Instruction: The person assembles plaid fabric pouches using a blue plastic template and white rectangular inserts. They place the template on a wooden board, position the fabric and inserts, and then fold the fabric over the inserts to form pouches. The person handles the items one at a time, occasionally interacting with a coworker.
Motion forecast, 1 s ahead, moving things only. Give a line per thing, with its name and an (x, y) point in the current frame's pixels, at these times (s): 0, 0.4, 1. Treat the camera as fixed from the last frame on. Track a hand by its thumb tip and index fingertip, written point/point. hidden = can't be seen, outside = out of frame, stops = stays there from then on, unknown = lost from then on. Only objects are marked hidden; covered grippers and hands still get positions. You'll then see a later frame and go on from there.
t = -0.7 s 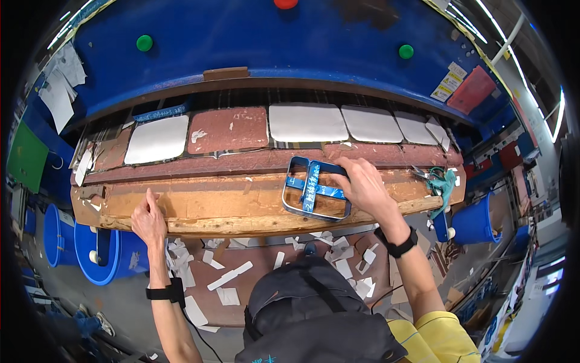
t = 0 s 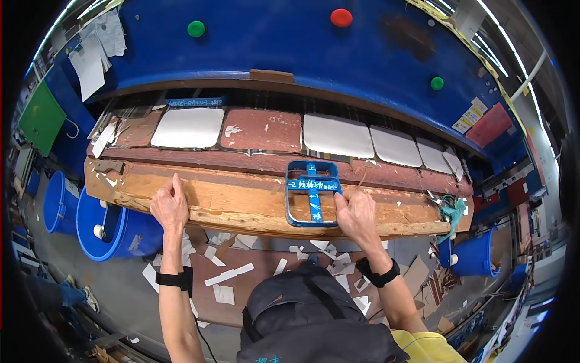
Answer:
left hand: (175, 176)/(178, 183) (170, 177)/(172, 177) (317, 283)/(324, 272)
right hand: (340, 195)/(345, 208) (327, 203)/(335, 198) outside

